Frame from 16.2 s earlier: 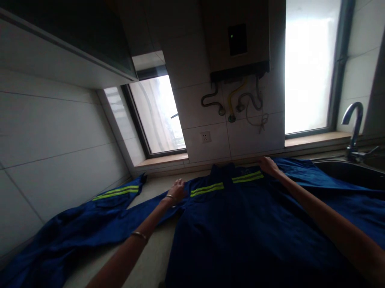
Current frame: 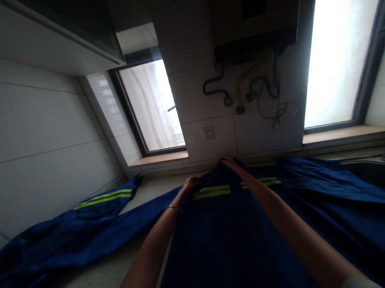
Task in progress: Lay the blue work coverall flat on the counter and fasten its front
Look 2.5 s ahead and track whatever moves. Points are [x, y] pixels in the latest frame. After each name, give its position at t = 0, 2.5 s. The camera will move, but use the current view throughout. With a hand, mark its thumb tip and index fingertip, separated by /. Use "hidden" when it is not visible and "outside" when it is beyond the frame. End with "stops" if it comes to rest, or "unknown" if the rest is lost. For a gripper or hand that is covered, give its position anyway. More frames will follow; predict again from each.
blue work coverall with yellow chest stripes: [232, 228] [241, 222]
left hand: [199, 182]/[198, 179] [243, 198]/[237, 189]
right hand: [221, 161]/[221, 161] [246, 164]/[249, 162]

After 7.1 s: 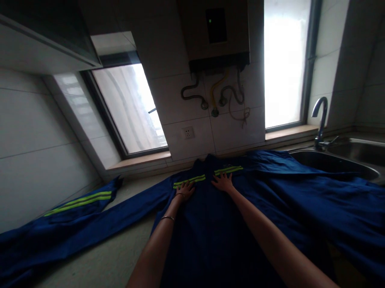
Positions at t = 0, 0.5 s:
left hand: [195, 188]/[194, 181] [202, 191]/[198, 183]
right hand: [212, 181]/[215, 175] [219, 201]/[219, 190]

